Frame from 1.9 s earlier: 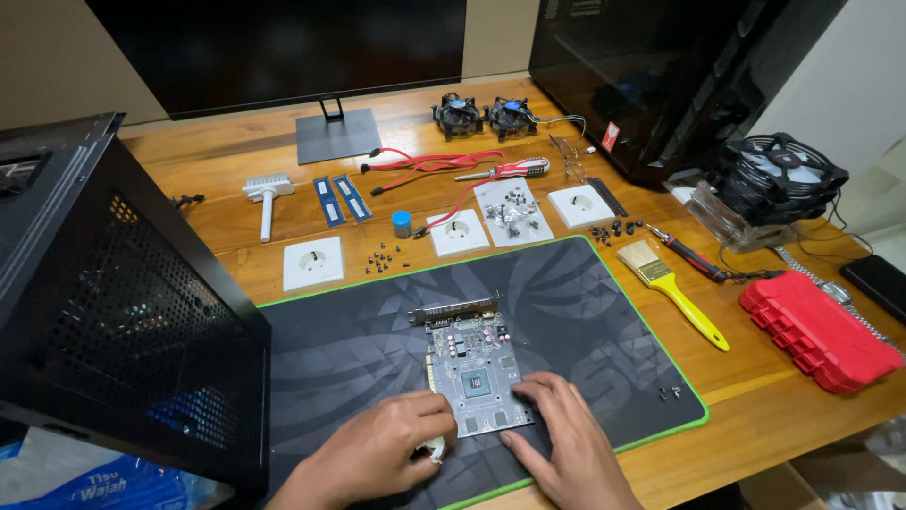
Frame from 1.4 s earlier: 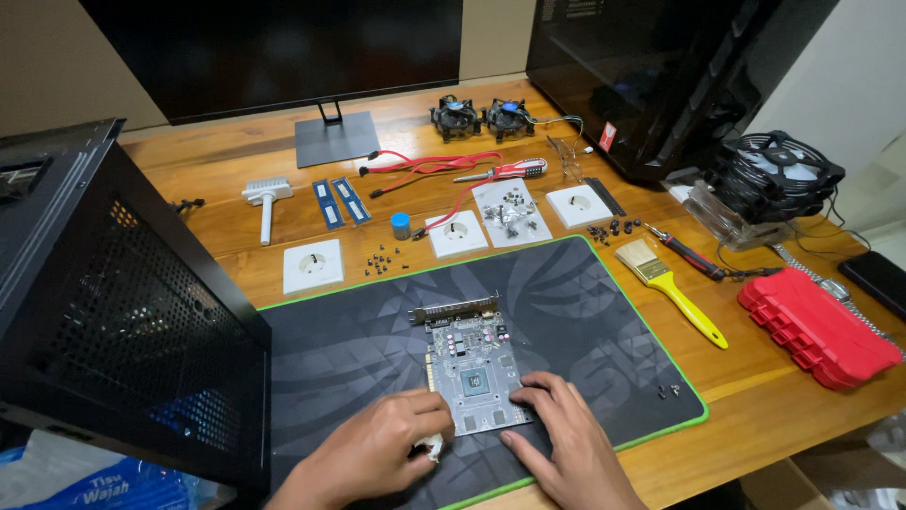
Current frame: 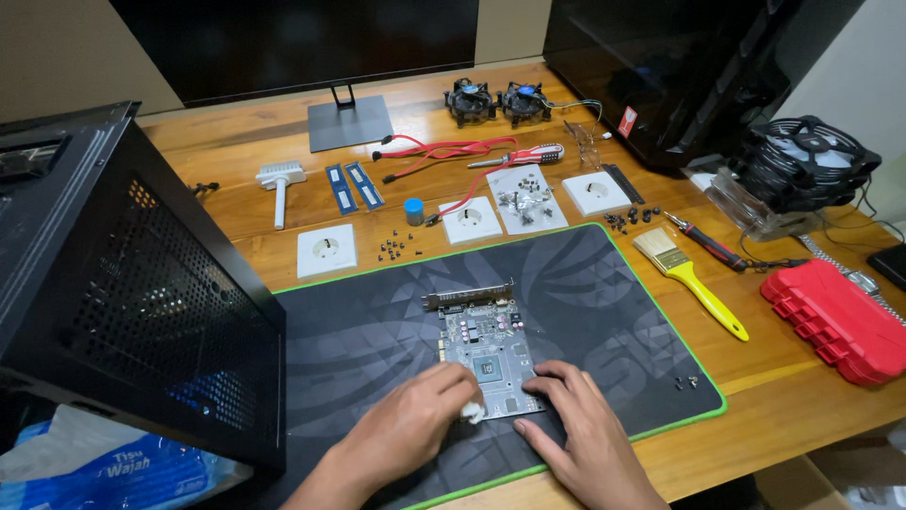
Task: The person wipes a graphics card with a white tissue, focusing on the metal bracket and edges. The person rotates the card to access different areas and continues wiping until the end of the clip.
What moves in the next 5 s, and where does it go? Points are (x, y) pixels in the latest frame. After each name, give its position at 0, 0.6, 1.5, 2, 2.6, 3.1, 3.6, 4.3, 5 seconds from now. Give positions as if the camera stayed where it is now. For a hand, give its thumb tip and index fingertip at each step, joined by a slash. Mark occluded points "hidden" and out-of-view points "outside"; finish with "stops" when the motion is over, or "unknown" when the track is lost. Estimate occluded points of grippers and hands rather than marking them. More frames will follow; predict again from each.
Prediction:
crumpled white tissue: (473, 412) (472, 410) (508, 408) (509, 402) (517, 400) (516, 411) (500, 413) (510, 413) (519, 406)
left hand: (449, 410)/(477, 403) (460, 399)/(475, 404) (499, 404)/(495, 401) (494, 405)/(502, 400) (497, 411)/(490, 412) (498, 405)/(501, 406) (494, 401)/(493, 411) (502, 408)/(501, 409) (501, 412)/(496, 411)
right hand: (520, 423)/(524, 392) (520, 422)/(524, 392) (522, 417)/(520, 406) (515, 407)/(511, 398) (519, 408)/(521, 402) (512, 421)/(510, 405) (502, 430)/(504, 413) (509, 423)/(513, 418) (511, 417)/(512, 401)

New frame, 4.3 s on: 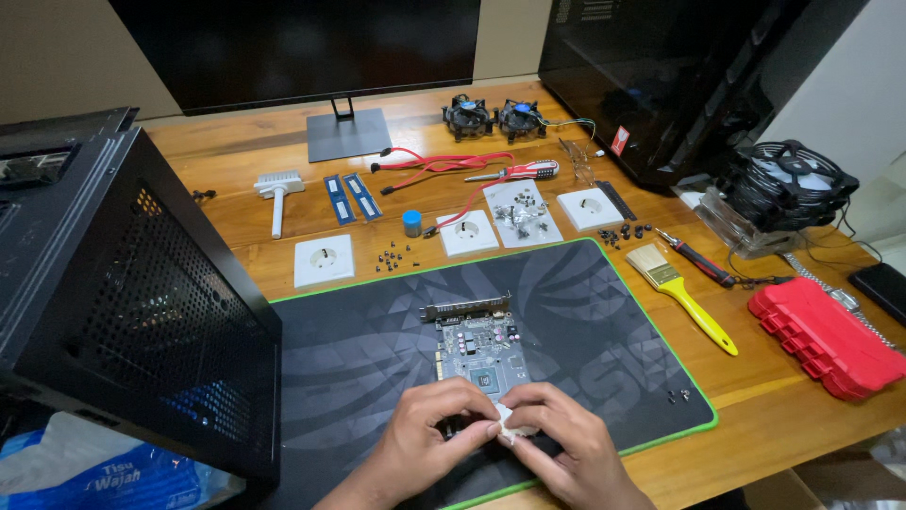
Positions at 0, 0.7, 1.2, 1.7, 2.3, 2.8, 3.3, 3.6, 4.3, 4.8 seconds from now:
crumpled white tissue: (507, 426) (516, 419) (517, 427) (531, 396) (504, 410) (502, 407) (515, 395) (520, 401) (523, 382) (571, 359)
left hand: (499, 421)/(499, 422) (498, 425)/(493, 425) (501, 433)/(491, 429) (448, 382)/(447, 370) (445, 387)/(437, 352) (453, 408)/(440, 352) (456, 432)/(445, 353) (458, 435)/(446, 354) (457, 436)/(446, 357) (473, 450)/(449, 361)
right hand: (506, 436)/(510, 431) (507, 431)/(509, 414) (509, 435)/(507, 423) (526, 403)/(519, 387) (509, 412)/(496, 408) (510, 410)/(493, 402) (519, 400)/(509, 391) (524, 405)/(514, 399) (529, 386)/(523, 382) (570, 359)/(572, 344)

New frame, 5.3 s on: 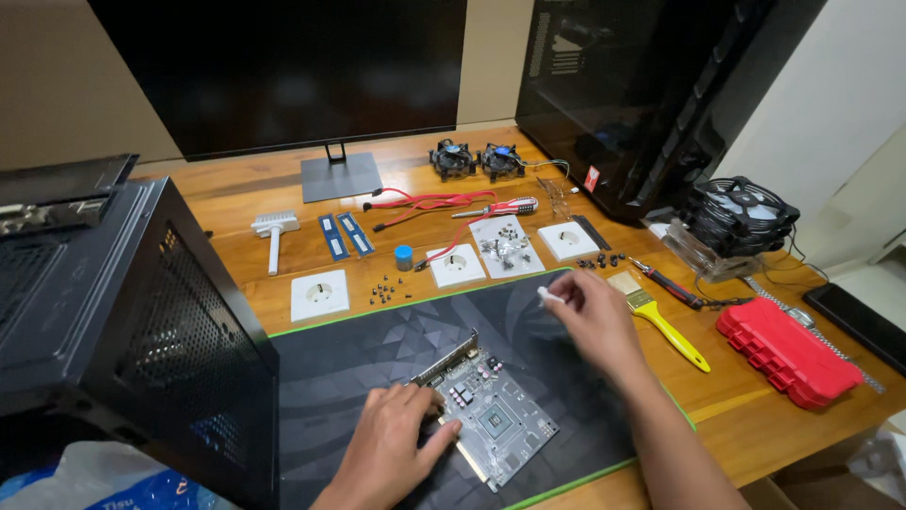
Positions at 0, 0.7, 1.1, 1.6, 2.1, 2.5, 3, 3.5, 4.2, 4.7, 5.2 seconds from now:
graphics card: (486, 411) (491, 404) (493, 405) (470, 366) (487, 383) (493, 392) (494, 394) (500, 395) (505, 397) (510, 407) (510, 419)
crumpled white tissue: (548, 297) (573, 316) stops
left hand: (457, 424)/(441, 416) (423, 380)/(426, 377) (420, 381)/(421, 383) (396, 373)/(391, 385) (427, 422)/(411, 429) (446, 436)/(427, 445) (444, 423)/(422, 445) (436, 423)/(420, 443) (443, 402)/(413, 425) (458, 499)/(427, 352) (470, 482)/(434, 354)
right hand: (546, 301)/(551, 300) (526, 344)/(534, 341) (519, 373)/(546, 391) (512, 351)/(535, 370) (520, 349)/(521, 357) (520, 351)/(524, 353) (516, 346)/(525, 355) (513, 348)/(528, 357) (513, 351)/(526, 359) (516, 355)/(528, 360) (502, 370)/(511, 353)

